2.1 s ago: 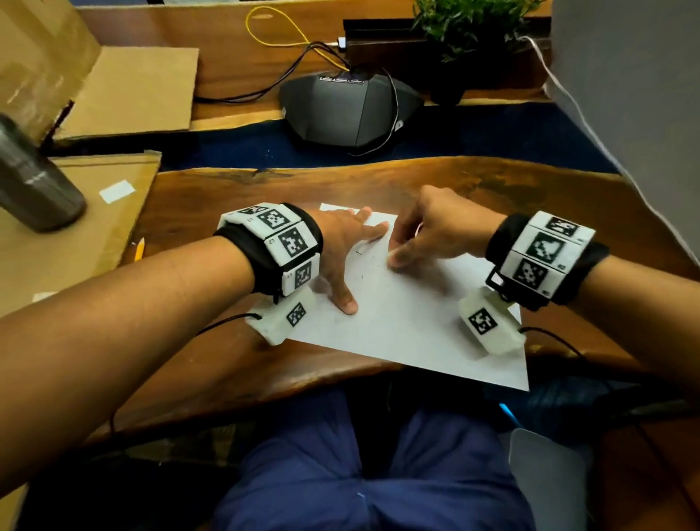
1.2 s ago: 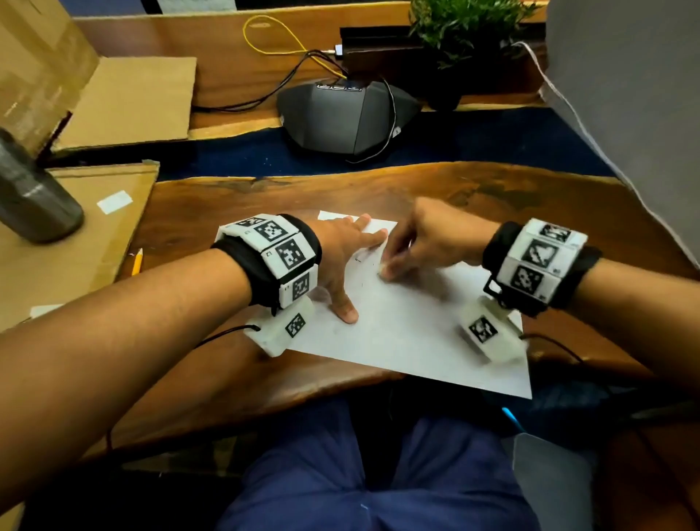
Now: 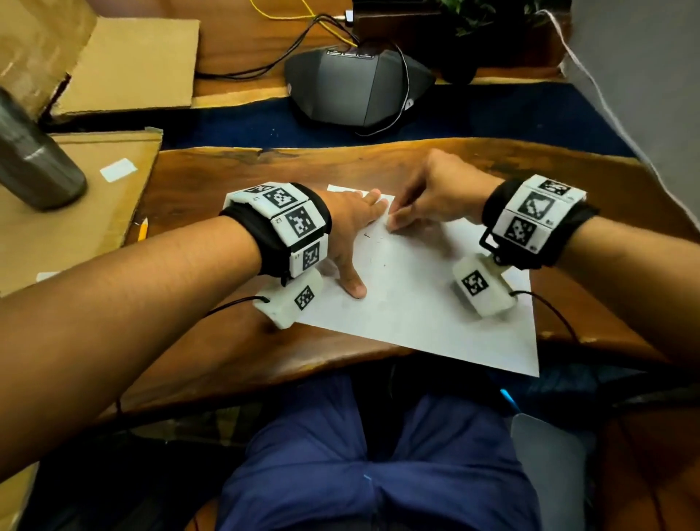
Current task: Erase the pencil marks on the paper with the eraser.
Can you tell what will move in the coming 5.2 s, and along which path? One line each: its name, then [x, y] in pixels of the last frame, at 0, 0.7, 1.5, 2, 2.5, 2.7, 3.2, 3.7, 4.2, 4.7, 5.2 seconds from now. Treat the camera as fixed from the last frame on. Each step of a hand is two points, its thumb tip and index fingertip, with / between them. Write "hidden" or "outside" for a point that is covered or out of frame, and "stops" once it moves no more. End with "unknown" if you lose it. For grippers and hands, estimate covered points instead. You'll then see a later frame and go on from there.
white sheet of paper: [418, 279] [420, 277] [408, 235] stops
small white eraser in a sleeve: [392, 222] [392, 282] [401, 221] [400, 220] [402, 260] [396, 225] [399, 264] [395, 228] [391, 261] [387, 237] [382, 256]
right hand: [387, 230]/[391, 220] [384, 291]/[389, 283] [394, 231]/[397, 226] [394, 227]/[400, 221] [398, 266]/[400, 260] [392, 232]/[396, 225] [393, 273]/[396, 264] [389, 235]/[394, 228] [387, 266]/[390, 258] [384, 247]/[386, 236] [378, 262]/[380, 253]

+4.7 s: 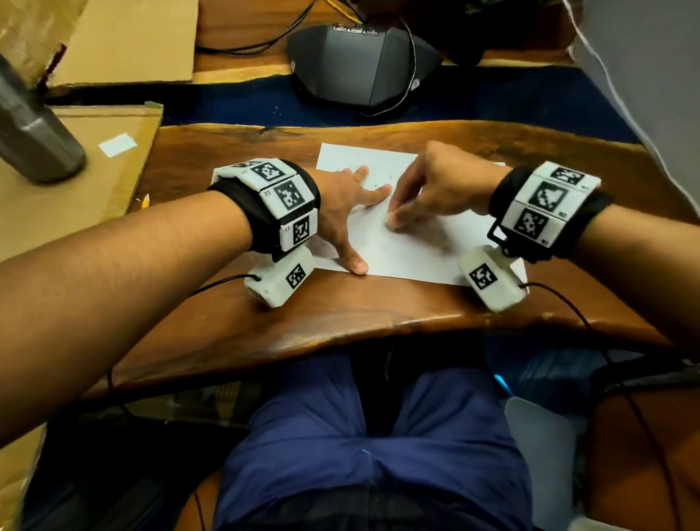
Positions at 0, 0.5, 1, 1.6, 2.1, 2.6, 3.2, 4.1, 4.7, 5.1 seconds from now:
white sheet of paper: [412, 217] [412, 217] [412, 217] [412, 217] [412, 217] [412, 217] [408, 217] [468, 240] stops
small white eraser in a sleeve: [392, 217] [387, 235] [382, 233] [386, 244] [441, 204] [441, 206] [442, 206] [455, 226] [439, 232] [441, 220]
left hand: [364, 268]/[388, 182] [363, 267]/[384, 181] [364, 268]/[387, 184] [363, 267]/[384, 182] [360, 271]/[358, 190] [376, 290]/[382, 219] [389, 250]/[401, 187] [406, 279]/[430, 189] [396, 287]/[428, 201] [397, 288]/[429, 200]
right hand: [388, 226]/[391, 216] [382, 242]/[384, 232] [379, 238]/[381, 229] [381, 251]/[385, 242] [435, 209]/[443, 209] [433, 212]/[444, 209] [434, 211]/[443, 209] [444, 234]/[452, 229] [431, 241]/[435, 233] [432, 228]/[436, 220]

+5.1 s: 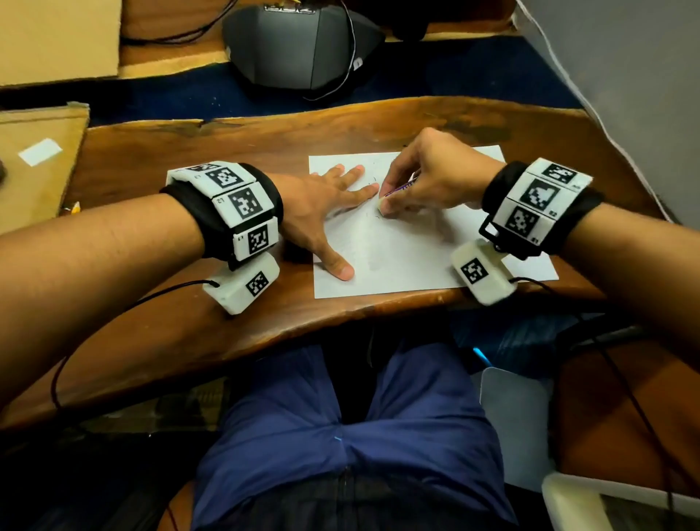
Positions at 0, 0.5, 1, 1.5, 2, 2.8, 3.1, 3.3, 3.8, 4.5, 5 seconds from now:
small white eraser in a sleeve: [387, 201] [384, 236] [381, 248] [377, 210] [375, 239] [376, 252] [368, 224] [369, 256] [361, 213] [369, 249] [422, 210]
left hand: [349, 274]/[376, 183] [349, 274]/[372, 180] [350, 274]/[372, 181] [351, 275]/[373, 180] [350, 274]/[371, 181] [349, 278]/[372, 181] [350, 277]/[375, 185] [348, 281]/[374, 185] [346, 279]/[375, 192] [345, 280]/[372, 182] [346, 268]/[354, 168]
right hand: [379, 210]/[383, 202] [380, 245]/[383, 235] [378, 252]/[380, 243] [370, 220]/[375, 210] [372, 249]/[375, 238] [372, 261]/[373, 251] [362, 235]/[364, 225] [365, 263]/[365, 251] [352, 225]/[356, 214] [364, 257]/[366, 246] [419, 217]/[421, 212]

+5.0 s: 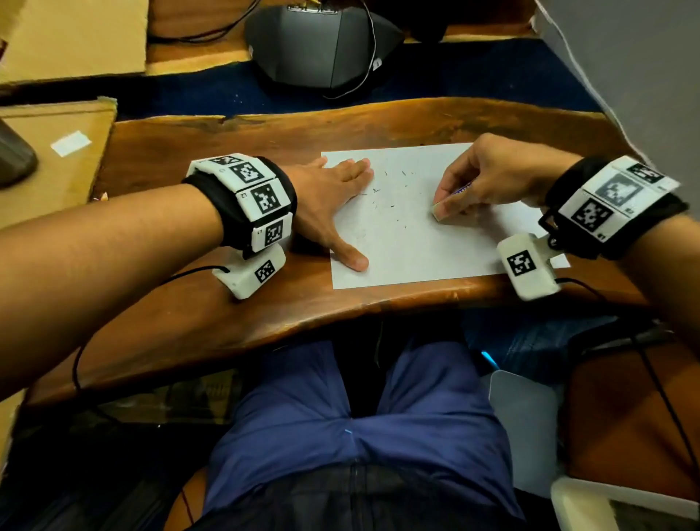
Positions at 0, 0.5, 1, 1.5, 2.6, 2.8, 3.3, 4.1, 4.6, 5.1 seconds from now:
white sheet of paper: [432, 210] [432, 210] [432, 210] [418, 208] [422, 205] [423, 208] [423, 211] [422, 215] stops
small white eraser in a sleeve: [440, 208] [425, 202] [425, 203] [373, 226] [417, 204] [419, 206] [420, 208] [379, 202] [381, 172] [378, 207]
left hand: [364, 262]/[373, 166] [350, 331]/[395, 258] [388, 313]/[425, 254] [349, 277]/[383, 201] [355, 302]/[396, 248] [360, 253]/[381, 189] [361, 241]/[365, 178] [365, 257]/[366, 172] [365, 258]/[366, 174] [366, 258]/[359, 170]
right hand: [436, 215]/[438, 211] [419, 209]/[423, 204] [420, 212]/[423, 206] [367, 236]/[369, 226] [410, 209]/[419, 206] [412, 212]/[421, 210] [411, 214]/[420, 212] [378, 204]/[378, 196] [374, 177]/[379, 169] [376, 212]/[377, 204]

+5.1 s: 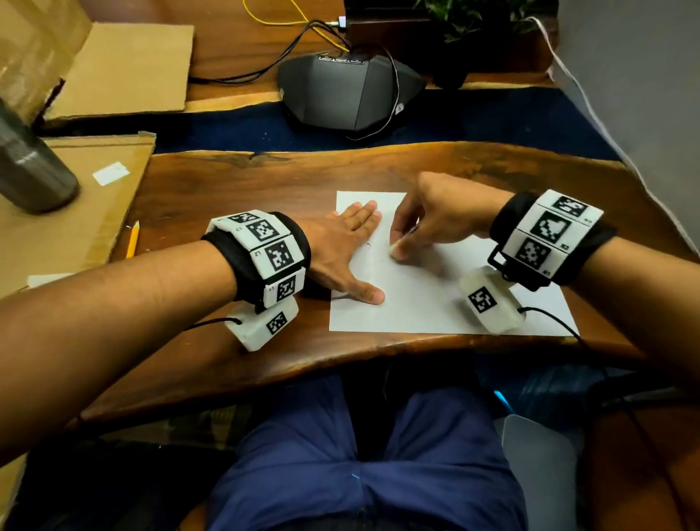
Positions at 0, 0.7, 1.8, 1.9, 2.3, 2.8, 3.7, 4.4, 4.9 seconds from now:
white sheet of paper: [440, 259] [440, 259] [440, 259] [440, 259] [440, 259] [440, 259] [444, 278] stops
small white eraser in a sleeve: [396, 247] [392, 253] [385, 250] [384, 257] [389, 251] [430, 219] [450, 246] [447, 248] [401, 239]
left hand: [382, 298]/[378, 210] [383, 298]/[379, 209] [381, 300]/[375, 207] [382, 302]/[375, 208] [382, 301]/[377, 208] [380, 300]/[376, 209] [380, 305]/[402, 241] [383, 305]/[383, 213] [383, 307]/[382, 212]
right hand: [394, 252]/[395, 244] [391, 259]/[392, 250] [382, 255]/[385, 244] [382, 261]/[383, 250] [385, 252]/[387, 242] [420, 228]/[428, 225] [443, 253]/[447, 247] [440, 252]/[445, 247] [398, 244]/[400, 237]

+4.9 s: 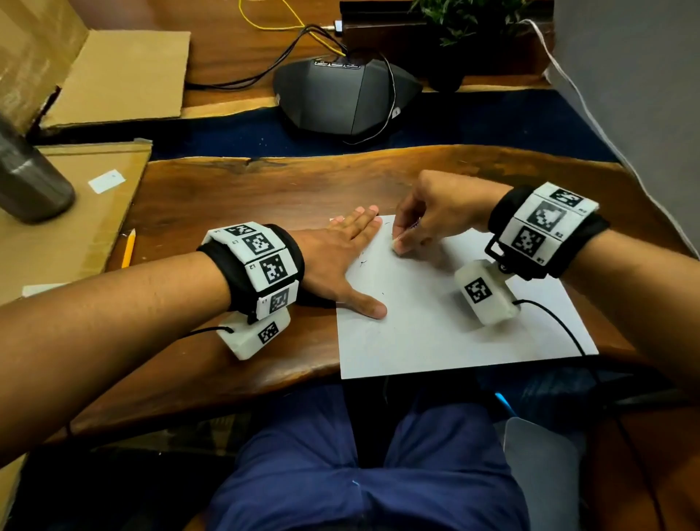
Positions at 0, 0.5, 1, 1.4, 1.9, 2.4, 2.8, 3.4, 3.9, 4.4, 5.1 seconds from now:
small white eraser in a sleeve: [398, 244] [392, 213] [395, 249] [393, 235] [386, 247] [386, 211] [381, 211] [448, 237] stops
left hand: [381, 313]/[379, 217] [383, 314]/[380, 215] [382, 312]/[378, 215] [383, 310]/[368, 209] [384, 309]/[366, 209] [385, 310]/[367, 208] [385, 311]/[367, 208] [383, 301]/[359, 205] [393, 280]/[401, 215] [405, 289]/[420, 225] [366, 327]/[354, 219]
right hand: [395, 249]/[398, 242] [388, 220]/[396, 212] [392, 252]/[394, 243] [389, 242]/[393, 233] [385, 251]/[388, 242] [382, 219]/[388, 211] [378, 217]/[385, 209] [441, 243]/[448, 239] stops

